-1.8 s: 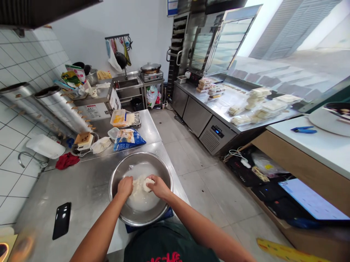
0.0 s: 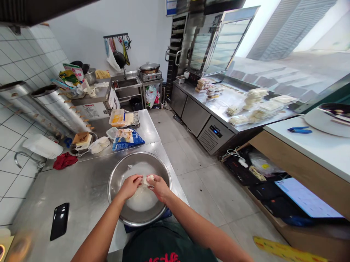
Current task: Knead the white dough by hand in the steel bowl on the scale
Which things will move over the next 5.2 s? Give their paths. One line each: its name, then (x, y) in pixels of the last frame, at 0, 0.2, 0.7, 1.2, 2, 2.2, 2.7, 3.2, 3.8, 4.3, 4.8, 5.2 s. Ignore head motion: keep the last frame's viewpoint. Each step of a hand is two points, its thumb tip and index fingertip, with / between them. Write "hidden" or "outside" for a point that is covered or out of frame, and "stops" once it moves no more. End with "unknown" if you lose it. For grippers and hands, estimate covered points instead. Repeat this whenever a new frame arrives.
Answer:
left hand: (141, 181)/(143, 180) (144, 179)/(145, 179) (136, 184)/(139, 183) (134, 178)/(136, 178) (141, 178)/(144, 177) (132, 179)/(134, 175) (145, 178)/(146, 176) (130, 185)/(132, 184) (143, 176)/(145, 177) (137, 181)/(141, 179) (140, 175)/(143, 175) (138, 180)/(142, 179)

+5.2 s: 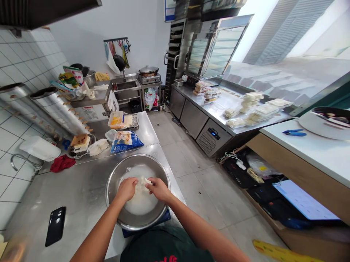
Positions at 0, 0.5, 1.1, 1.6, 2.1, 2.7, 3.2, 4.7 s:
left hand: (136, 182)/(140, 181) (135, 178)/(137, 179) (148, 181)/(151, 180) (132, 184)/(133, 182) (150, 185)/(153, 185) (143, 179)/(145, 180) (144, 177)/(145, 176) (137, 188)/(138, 186)

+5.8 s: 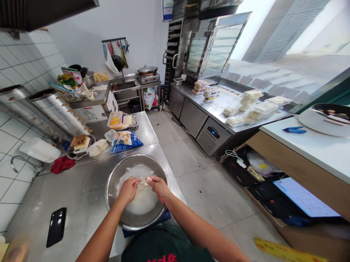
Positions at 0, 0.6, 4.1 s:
white dough: (144, 184) (141, 185) (139, 196)
left hand: (139, 183)/(142, 184) (137, 179)/(140, 180) (134, 195)/(135, 192)

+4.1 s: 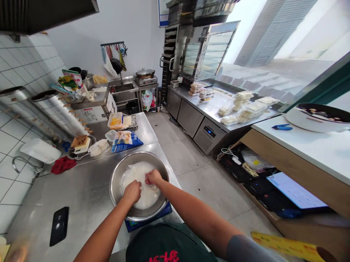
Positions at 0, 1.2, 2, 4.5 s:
white dough: (144, 188) (138, 178) (138, 178) (146, 188)
left hand: (137, 189)/(139, 187) (150, 172)/(149, 169) (146, 179)/(149, 177) (145, 181)/(146, 173)
right hand: (146, 172)/(147, 177) (154, 166)/(146, 168) (150, 168)/(144, 170) (153, 176)/(152, 175)

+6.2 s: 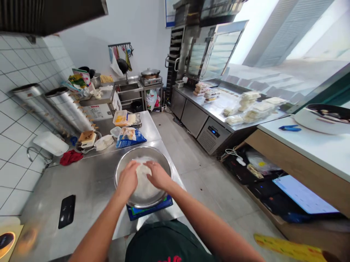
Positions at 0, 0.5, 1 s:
white dough: (143, 179) (140, 183) (137, 197)
right hand: (148, 171)/(142, 163) (143, 176)/(142, 174) (143, 180)/(141, 171)

